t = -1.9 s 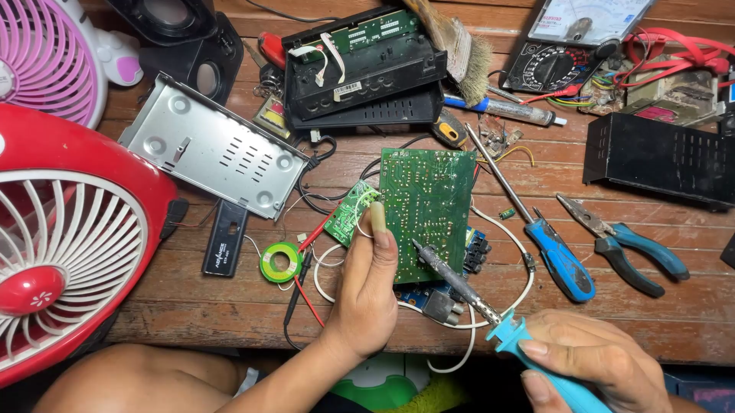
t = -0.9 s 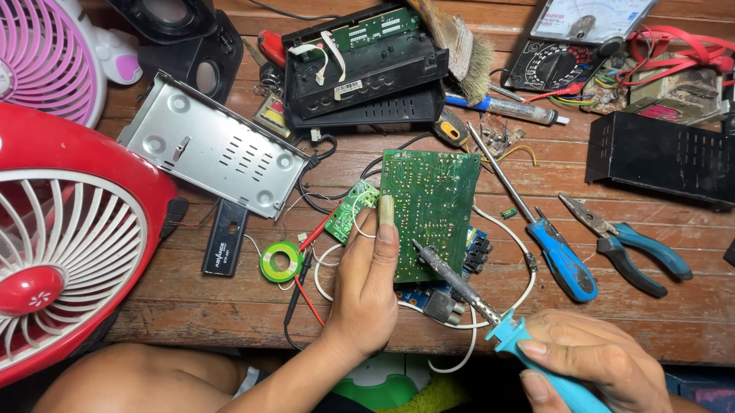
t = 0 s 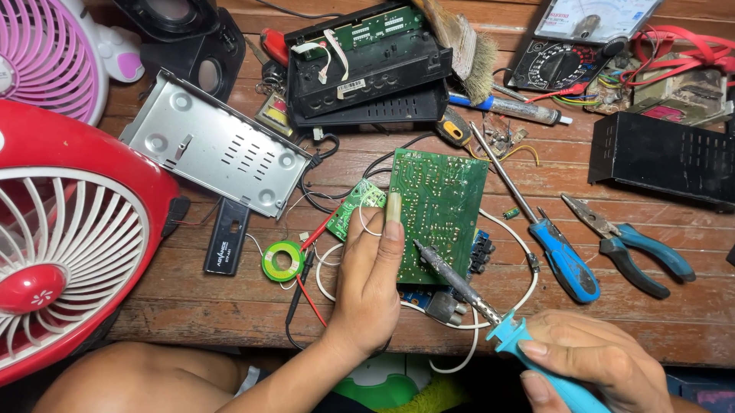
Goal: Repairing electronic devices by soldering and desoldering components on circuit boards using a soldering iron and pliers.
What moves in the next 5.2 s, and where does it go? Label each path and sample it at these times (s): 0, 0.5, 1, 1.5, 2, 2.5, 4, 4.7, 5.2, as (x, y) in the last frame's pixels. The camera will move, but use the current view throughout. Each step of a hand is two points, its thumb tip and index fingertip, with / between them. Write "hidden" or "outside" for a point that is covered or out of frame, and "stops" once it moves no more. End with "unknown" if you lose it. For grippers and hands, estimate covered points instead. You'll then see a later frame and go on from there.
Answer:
blue-handled soldering iron: (509, 334) (510, 332) (513, 333) (514, 331) (528, 326) (524, 330) (515, 332) stops
left hand: (389, 223)/(413, 239) (388, 223)/(411, 239) (388, 225)/(411, 242) (390, 226)/(412, 238) (392, 229)/(409, 250) (391, 230)/(410, 248) (389, 225)/(400, 253) (386, 222)/(400, 246) (389, 220)/(399, 258)
right hand: (528, 363)/(534, 339) (530, 360)/(533, 338) (532, 363)/(537, 338) (533, 363)/(539, 340) (559, 357)/(550, 329) (546, 359)/(550, 340) (533, 361)/(541, 342) stops

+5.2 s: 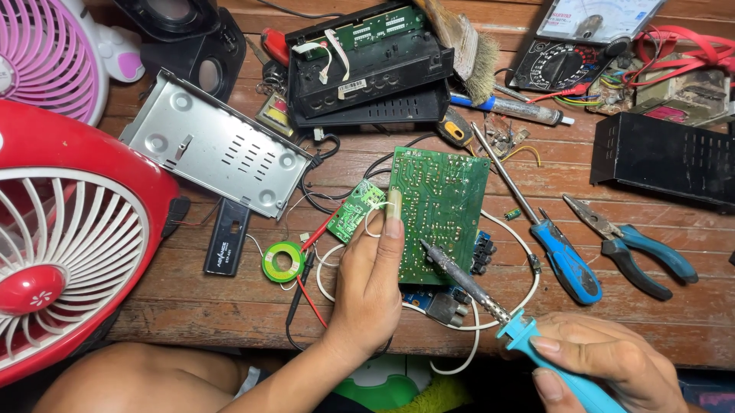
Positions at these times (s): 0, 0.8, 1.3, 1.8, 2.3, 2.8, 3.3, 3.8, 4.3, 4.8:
blue-handled soldering iron: (519, 330) (525, 328) (539, 311) (520, 331) stops
right hand: (537, 358)/(544, 340) (545, 357)/(547, 338) (575, 328)/(563, 310) (540, 364)/(540, 336) (525, 369)/(528, 341) (534, 375)/(536, 340) (541, 375)/(542, 339) (538, 374)/(537, 338) stops

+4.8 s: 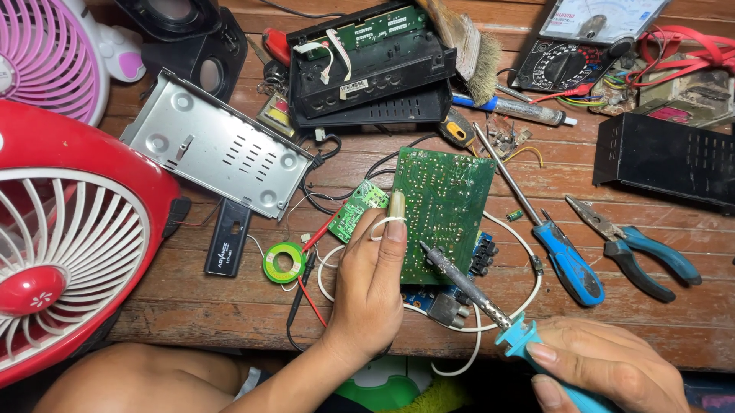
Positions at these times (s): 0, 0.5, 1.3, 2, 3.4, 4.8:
left hand: (392, 224)/(393, 267) (391, 226)/(406, 255) (402, 224)/(410, 254) (401, 224)/(402, 260) (397, 220)/(400, 263) (395, 223)/(403, 257)

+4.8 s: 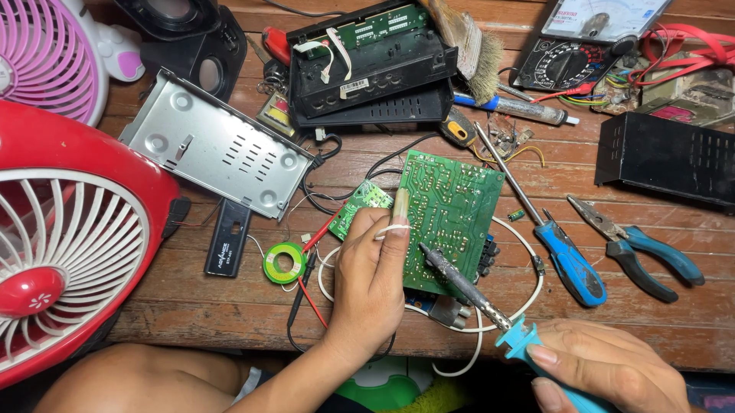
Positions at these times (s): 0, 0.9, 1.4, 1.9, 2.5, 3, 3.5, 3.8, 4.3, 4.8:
large green circuit board: (448, 220) (442, 219) (442, 219) (452, 232) (480, 264) (467, 253) (458, 246) (460, 246) (472, 258) (485, 255)
blue-handled soldering iron: (519, 337) (518, 335) (516, 334) (571, 287) (564, 220) outside outside outside outside outside
left hand: (395, 224)/(404, 258) (396, 220)/(393, 262) (398, 222)/(395, 264) (404, 218)/(412, 256) (432, 238)/(451, 260) (417, 230)/(395, 271) (409, 226)/(390, 268) (411, 223)/(435, 237) (430, 240)/(441, 211) (404, 238)/(438, 230)
right hand: (537, 379)/(540, 344) (536, 370)/(537, 340) (533, 369)/(534, 338) (557, 353)/(538, 314) (465, 364)/(540, 240) outside outside outside/(731, 238) (533, 354)/(613, 218) (461, 330)/(530, 193)

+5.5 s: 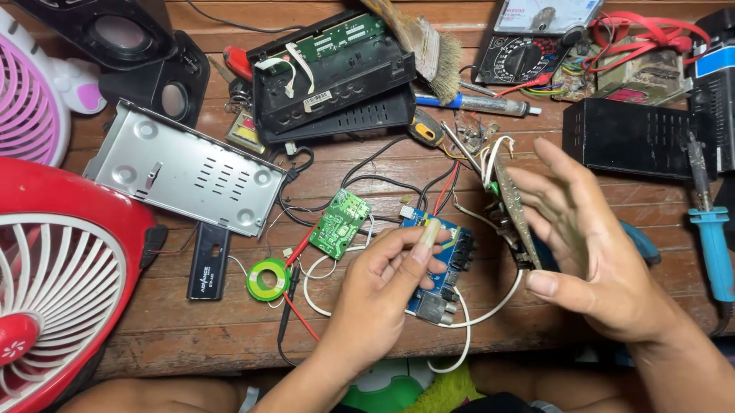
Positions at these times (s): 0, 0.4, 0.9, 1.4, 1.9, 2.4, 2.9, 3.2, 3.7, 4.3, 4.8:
large green circuit board: (512, 213) (526, 220) (549, 208) (489, 248) (488, 256) (548, 151) (516, 141) (524, 143) stops
small dark capacitor: hidden (530, 212) (530, 212) (472, 251) (476, 265) (467, 262) (456, 252) (460, 249) (458, 254) (439, 264) (440, 267)
left hand: (427, 250)/(444, 234) (423, 251)/(441, 229) (359, 210)/(374, 203) (452, 276)/(467, 244) (415, 277)/(459, 271) (439, 271)/(456, 260) (431, 264)/(445, 248) (433, 262)/(448, 247) (438, 263)/(446, 242) (428, 258)/(432, 253) (430, 262)/(436, 258)
right hand: (535, 277)/(538, 147) (577, 269)/(503, 182) (624, 236)/(504, 190) (545, 284)/(472, 222) (534, 313)/(467, 193) (507, 216)/(618, 103) (495, 184)/(559, 111) (485, 243)/(469, 223) (472, 251)/(471, 253) (451, 274)/(447, 249) (440, 274)/(448, 258)

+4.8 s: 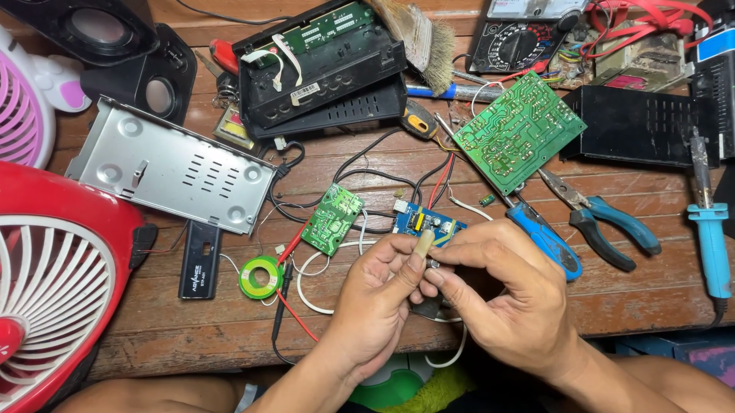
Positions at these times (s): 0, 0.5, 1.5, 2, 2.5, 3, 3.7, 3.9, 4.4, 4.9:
blue-handled soldering iron: (707, 213) (707, 213) (707, 213) (707, 213) (696, 210) (455, 236) (422, 220) (421, 223) stops
small dark capacitor: (433, 264) (431, 258) (435, 243) (417, 234) (395, 215) (361, 190) stops
left hand: (423, 258)/(430, 254) (420, 252)/(422, 254) (421, 250)/(421, 249) (405, 237)/(407, 236) (384, 219)/(384, 218) (353, 197)/(351, 195) stops
right hand: (432, 271)/(439, 255) (436, 265)/(440, 256) (557, 212)/(567, 194) (674, 249)/(703, 248) (682, 230)/(679, 210) (496, 261)/(489, 253) (489, 252)/(489, 228) (487, 255)/(488, 234) stops

